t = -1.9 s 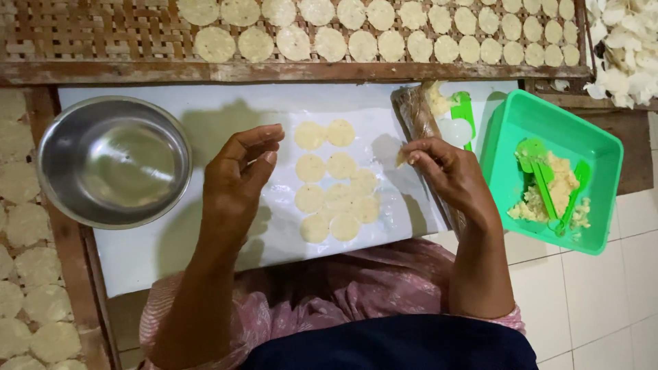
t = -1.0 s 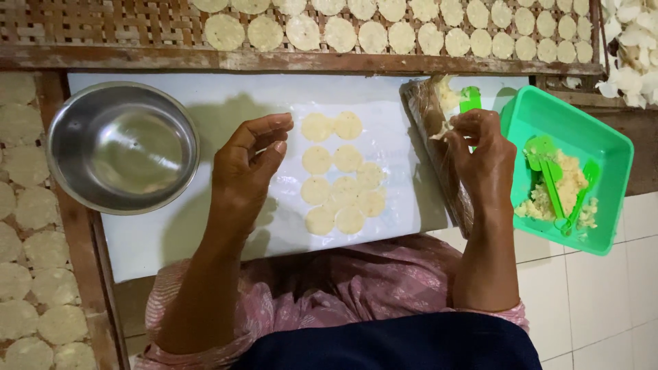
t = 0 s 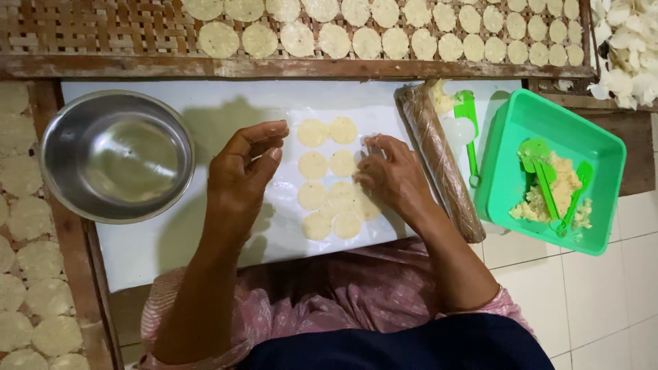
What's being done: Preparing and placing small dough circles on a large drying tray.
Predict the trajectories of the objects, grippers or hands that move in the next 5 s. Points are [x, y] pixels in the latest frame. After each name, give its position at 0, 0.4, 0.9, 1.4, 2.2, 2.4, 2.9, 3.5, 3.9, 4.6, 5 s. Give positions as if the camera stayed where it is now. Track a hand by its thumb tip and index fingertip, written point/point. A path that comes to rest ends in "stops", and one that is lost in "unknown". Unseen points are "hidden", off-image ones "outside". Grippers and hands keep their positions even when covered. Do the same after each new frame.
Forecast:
right hand: [361, 180]/[362, 167] [382, 159]/[385, 152] [339, 207]/[324, 191] [350, 222]/[323, 215] [359, 213]/[340, 208] [347, 218]/[318, 210] [348, 215]/[330, 207] [345, 217]/[334, 208] [353, 224]/[348, 214] [390, 182]/[389, 163] [378, 169]/[373, 158]

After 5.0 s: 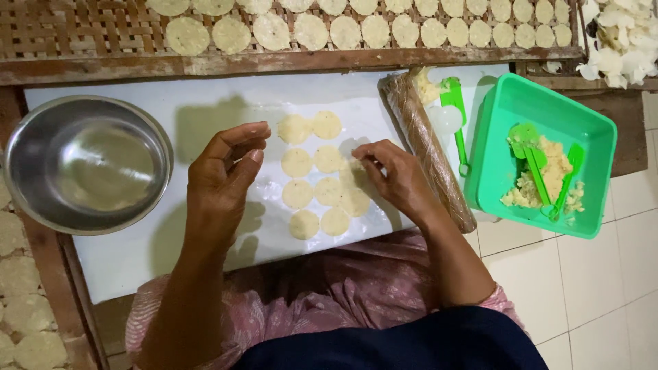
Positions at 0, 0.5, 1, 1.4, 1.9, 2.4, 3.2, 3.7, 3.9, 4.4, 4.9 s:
right hand: [364, 163]/[358, 152] [350, 161]/[346, 151] [384, 175]/[375, 166] [437, 139]/[439, 131] [388, 173]/[385, 154] [375, 187]/[369, 167] [375, 191]/[359, 181] [380, 189]/[363, 176] [389, 179]/[382, 170] [385, 180]/[378, 171] [390, 174]/[387, 164]

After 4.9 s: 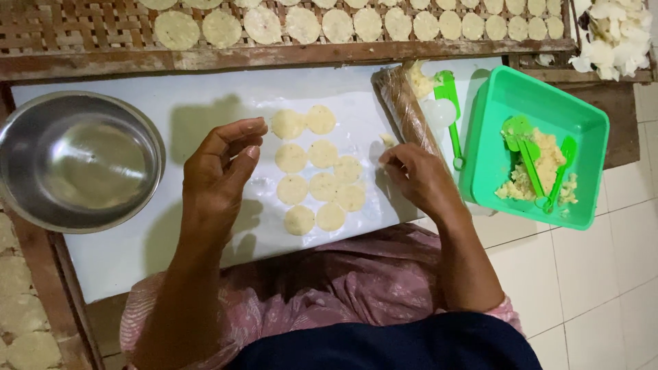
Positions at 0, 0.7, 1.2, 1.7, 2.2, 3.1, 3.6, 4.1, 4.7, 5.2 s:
left hand: [256, 150]/[257, 125] [258, 150]/[259, 124] [260, 144]/[262, 121] [262, 144]/[262, 118] [248, 123]/[249, 95] [244, 125]/[245, 98] [246, 125]/[248, 98] [247, 124]/[247, 98] [251, 129]/[252, 102] [253, 132]/[254, 105]
right hand: [387, 170]/[383, 160] [408, 172]/[402, 164] [449, 89]/[467, 79] [446, 92]/[463, 82] [463, 87]/[478, 68] [469, 80]/[453, 76] [462, 96]/[464, 72] [467, 86]/[467, 71] [417, 77]/outside [417, 71]/[419, 18]

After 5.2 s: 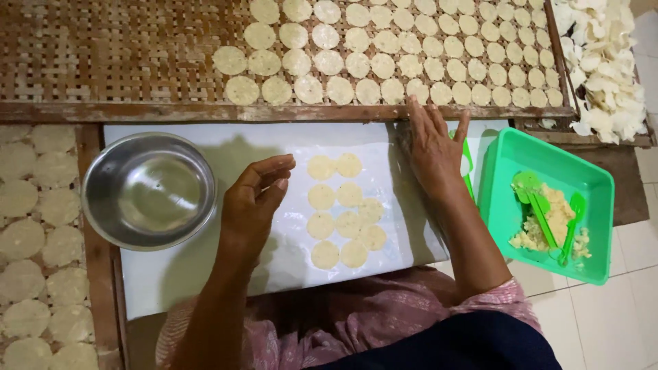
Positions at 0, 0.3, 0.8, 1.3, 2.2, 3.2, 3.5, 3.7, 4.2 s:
left hand: [285, 182]/[287, 161] [286, 181]/[288, 159] [290, 178]/[293, 157] [291, 179]/[293, 159] [294, 181]/[296, 161] [296, 189]/[298, 164] [293, 192]/[300, 163] [294, 194]/[299, 164] [288, 189]/[289, 157]
right hand: [416, 136]/[415, 97] [418, 133]/[417, 95] [436, 164]/[431, 127] [429, 177]/[428, 171] [424, 183]/[435, 178] [435, 170]/[442, 181] [436, 178]/[433, 170] [431, 174]/[427, 155] [431, 173]/[425, 187]

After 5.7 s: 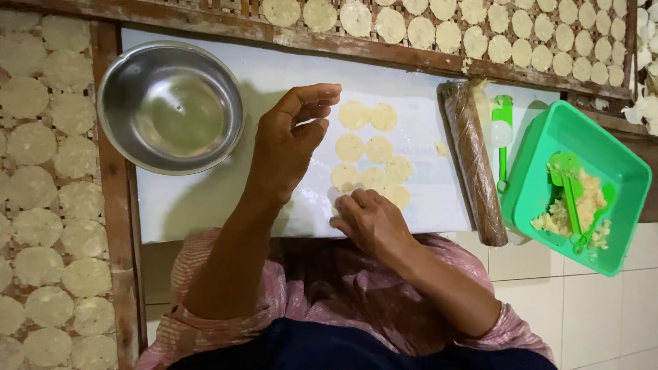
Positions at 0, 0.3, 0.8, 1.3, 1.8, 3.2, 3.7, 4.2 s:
pale round dough circle: [342, 209] [345, 206] [375, 177] [419, 28] outside outside outside outside
right hand: [336, 225]/[341, 206] [347, 211]/[346, 203] [394, 176]/[382, 173] [441, 19]/[428, 24] outside outside outside outside

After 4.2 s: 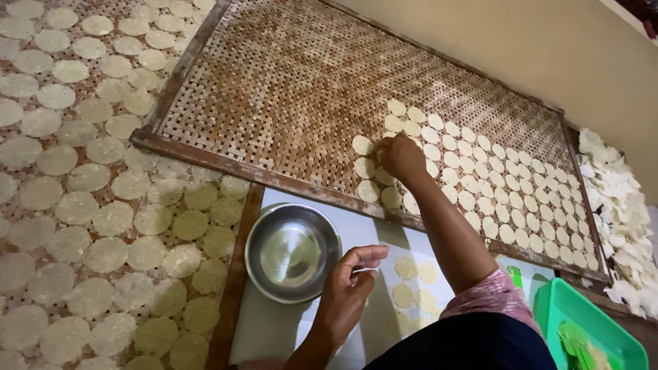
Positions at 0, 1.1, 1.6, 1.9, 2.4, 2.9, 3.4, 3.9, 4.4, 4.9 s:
pale round dough circle: hidden [429, 346] [423, 345] [423, 345] [421, 342] [446, 322] [390, 156] [357, 122] [362, 131] [365, 130]
left hand: [371, 276]/[385, 253] [349, 258]/[350, 240] [348, 265]/[352, 243] [347, 265]/[350, 242] [348, 268]/[352, 245] [352, 263]/[353, 242] [353, 254]/[360, 236] [354, 268]/[364, 247] [358, 270]/[369, 249] [360, 269]/[372, 248]
right hand: [380, 151]/[375, 148] [426, 357]/[430, 350] [411, 356]/[418, 338] [420, 352]/[419, 332] [413, 350]/[416, 338] [468, 320]/[454, 314] [411, 147]/[402, 148] [372, 115]/[369, 117] [375, 130]/[371, 127] [379, 132]/[376, 128]

